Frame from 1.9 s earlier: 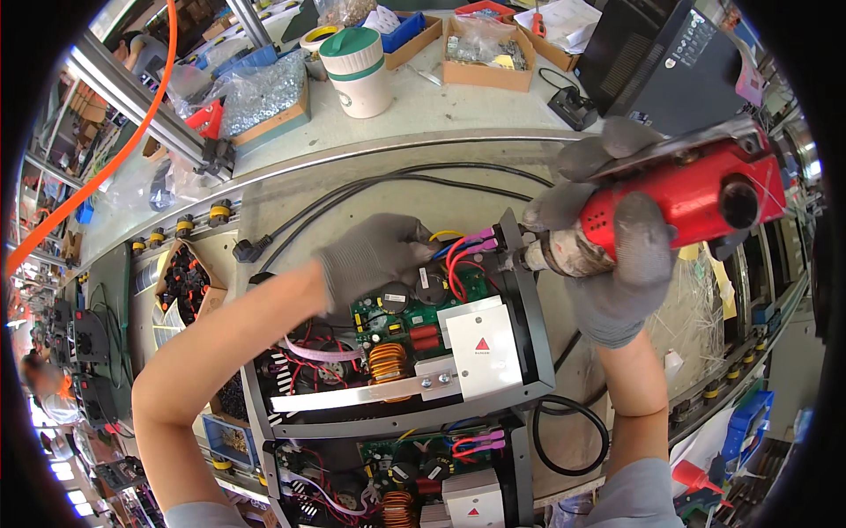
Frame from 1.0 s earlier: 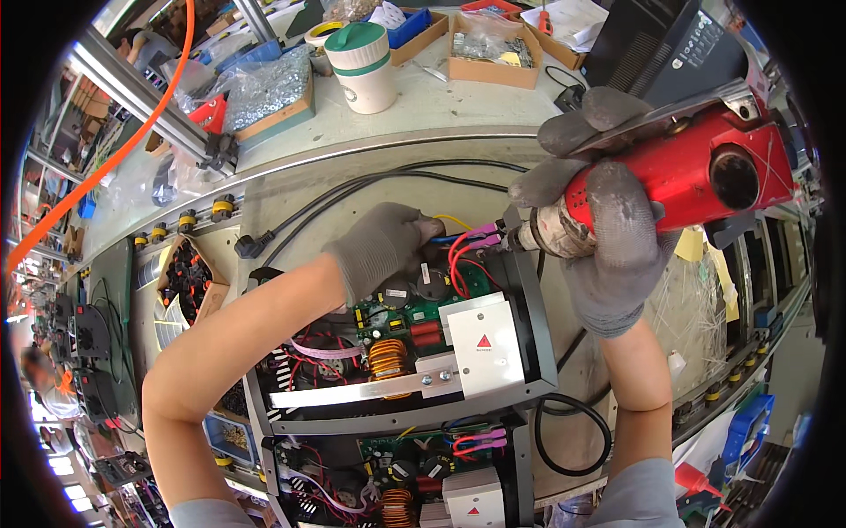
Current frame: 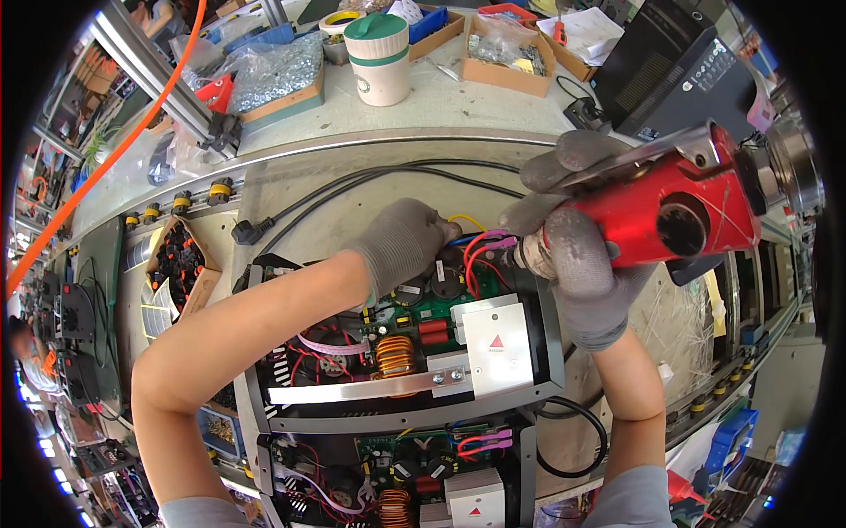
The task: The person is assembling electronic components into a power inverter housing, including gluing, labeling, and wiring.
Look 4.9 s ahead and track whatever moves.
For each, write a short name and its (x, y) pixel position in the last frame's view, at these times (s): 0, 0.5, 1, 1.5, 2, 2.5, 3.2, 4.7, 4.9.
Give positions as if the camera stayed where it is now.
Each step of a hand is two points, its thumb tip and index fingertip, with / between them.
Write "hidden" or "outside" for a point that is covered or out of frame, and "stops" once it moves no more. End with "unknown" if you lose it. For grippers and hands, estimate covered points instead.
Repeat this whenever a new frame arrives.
red pneumatic screwdriver: (634, 214) (613, 173) (583, 137) (763, 475) hidden hidden (705, 510) (636, 527) (635, 517)
left hand: (453, 231)/(444, 251) (452, 241)/(434, 253) (438, 233)/(424, 239) (449, 377)/(480, 352) (449, 456)/(451, 463) (463, 462)/(460, 453) (426, 375)/(450, 339) (434, 370)/(430, 362) (433, 388)/(430, 381)
right hand: (542, 217)/(573, 141) (516, 187)/(542, 124) (500, 171)/(516, 117) unknown

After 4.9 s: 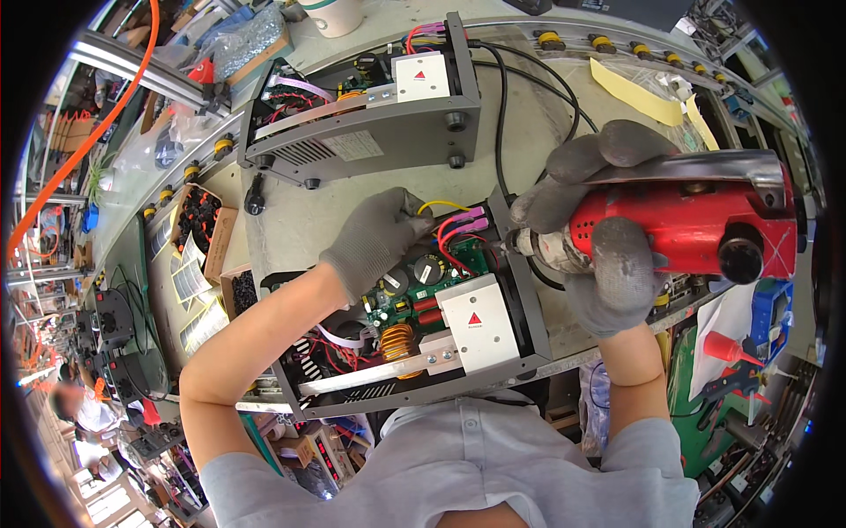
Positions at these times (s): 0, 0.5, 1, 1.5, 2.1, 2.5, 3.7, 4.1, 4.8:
red pneumatic screwdriver: (645, 227) (629, 212) (602, 184) (602, 157) (740, 300) (752, 316) (686, 252) (627, 199) (579, 159)
left hand: (427, 222)/(426, 221) (433, 218)/(433, 216) (438, 220)/(436, 220) (442, 224)/(440, 222) (453, 216)/(476, 233) (448, 209)/(477, 226) (410, 227)/(430, 212) (424, 241)/(429, 226) (431, 237)/(426, 229)
right hand: (591, 231)/(603, 126) (518, 250)/(581, 149) (480, 217)/(509, 128) (482, 187)/(497, 110) (784, 328)/(774, 167) (784, 346)/(797, 202) (684, 252)/(662, 132) (517, 220)/(540, 135) (464, 205)/(479, 136)

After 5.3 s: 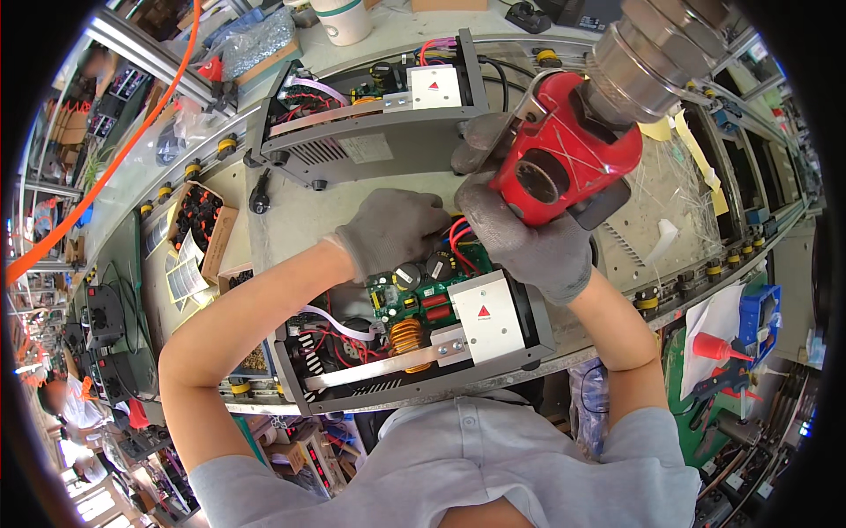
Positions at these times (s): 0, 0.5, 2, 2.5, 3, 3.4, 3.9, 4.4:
red pneumatic screwdriver: (566, 152) (546, 161) (552, 183) hidden hidden hidden hidden hidden
open gray inverter housing: (373, 115) (373, 115) (373, 115) (373, 115) (373, 115) (386, 104) (366, 130) (366, 130)
open gray inverter housing: (415, 314) (415, 314) (415, 314) (415, 314) (415, 314) (415, 314) (415, 314) (443, 349)
left hand: (437, 238)/(435, 228) (440, 244)/(443, 230) (436, 236)/(443, 226) (435, 248)/(442, 238) (339, 149)/(349, 127) (272, 111)/(312, 126) (267, 242)/(293, 228) (335, 369)/(279, 335)
right hand: (474, 194)/(476, 148) (473, 198)/(483, 151) (450, 215)/(478, 172) unknown

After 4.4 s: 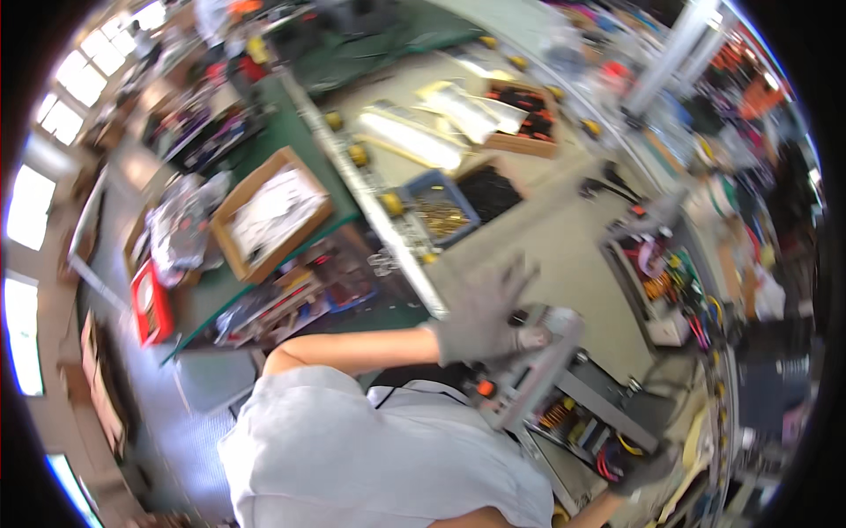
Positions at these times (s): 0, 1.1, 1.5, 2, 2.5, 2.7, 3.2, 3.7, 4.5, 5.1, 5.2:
open gray inverter housing: (582, 403) (620, 343) (618, 350) (618, 350) (618, 350) (618, 350) (618, 344) (614, 340) (611, 339) (623, 342) (623, 342)
white cable tie: hidden hidden hidden (516, 300) (555, 367) (580, 361) (637, 342) (630, 321) (628, 327) (590, 330) (590, 330)
white cable tie: hidden hidden hidden (516, 297) (545, 368) hidden hidden hidden hidden (547, 349) (552, 350)
left hand: (553, 336)/(548, 270) (286, 184)/(284, 177) (226, 151)/(224, 148) (480, 270)/(491, 255) (521, 350)/(532, 306) (542, 394)/(572, 371) (548, 321)/(545, 314) (561, 311)/(563, 301) (553, 310)/(549, 319) (554, 341)/(561, 330) (558, 343)/(568, 331)
right hand: (665, 443)/(670, 436) (675, 422)/(701, 405) (705, 423)/(712, 420) (525, 349)/(538, 318) (577, 386)/(581, 375) (574, 390)/(579, 380) (655, 361)/(658, 353) (637, 320)/(644, 317) (632, 322)/(640, 322) (601, 329)/(604, 325) (600, 327)/(604, 322)

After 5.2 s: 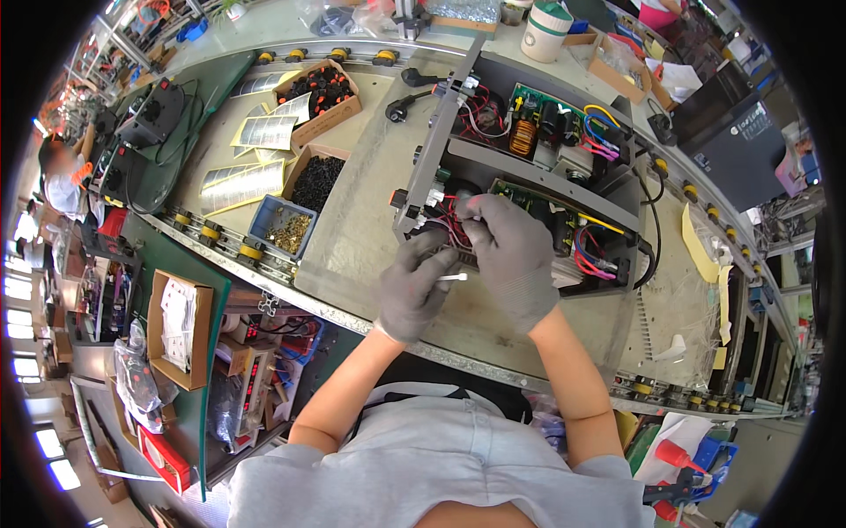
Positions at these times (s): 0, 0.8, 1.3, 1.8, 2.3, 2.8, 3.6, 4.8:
open gray inverter housing: (518, 219) (518, 219) (518, 219) (518, 219) (518, 219) (518, 219) (518, 216) (505, 185)
white cable tie: (452, 235) (434, 235) (438, 233) (457, 228) (476, 222) (474, 225) (471, 226) hidden
white cable tie: (446, 277) (425, 281) (425, 289) (453, 282) (456, 247) (450, 244) (442, 260) (498, 97)
left hand: (449, 266)/(447, 249) (429, 283)/(429, 263) (407, 275)/(424, 265) (434, 276)/(451, 267) (470, 239)/(469, 227) (471, 238)/(468, 225) (441, 241)/(428, 243) (456, 128)/(440, 118)
right hand: (470, 222)/(472, 215) (501, 214)/(498, 202) (488, 212)/(479, 200) (493, 229)/(490, 219) (502, 225)/(487, 190) (491, 226)/(476, 196) (493, 288)/(490, 257) (554, 96)/(543, 83)

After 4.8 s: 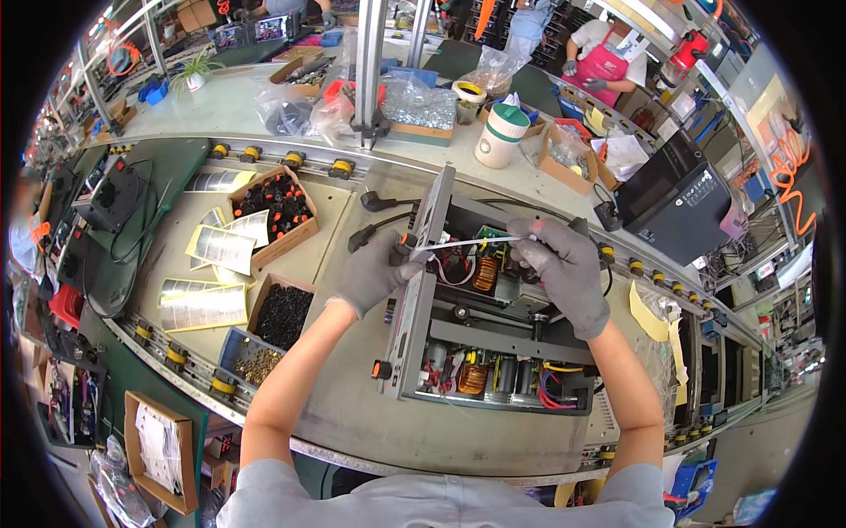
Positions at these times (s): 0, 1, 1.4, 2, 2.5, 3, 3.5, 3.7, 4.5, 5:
open gray inverter housing: (502, 257) (492, 241) (491, 245) (492, 246) (489, 240) (489, 240) (489, 240) (489, 240) (498, 250) (502, 261)
white cable tie: (465, 242) (474, 216) (478, 219) (465, 231) (454, 226) (443, 221) (447, 222) (447, 222) hidden hidden
left hand: (421, 269)/(403, 253) (422, 244)/(427, 249) (444, 232)/(448, 244) (423, 245)/(418, 247) (399, 247)/(396, 240) (431, 231)/(427, 220) (439, 232)/(428, 221) (441, 232)/(429, 221) (432, 234)/(430, 211) (377, 210)/(386, 201)
right hand: (524, 250)/(514, 235) (501, 211)/(496, 209) (501, 210)/(495, 209) (478, 229)/(475, 225) (454, 235)/(451, 227) (452, 222)/(444, 211) (458, 215)/(446, 203) (459, 217)/(447, 206) (448, 233)/(447, 230) (669, 470)/(699, 449)

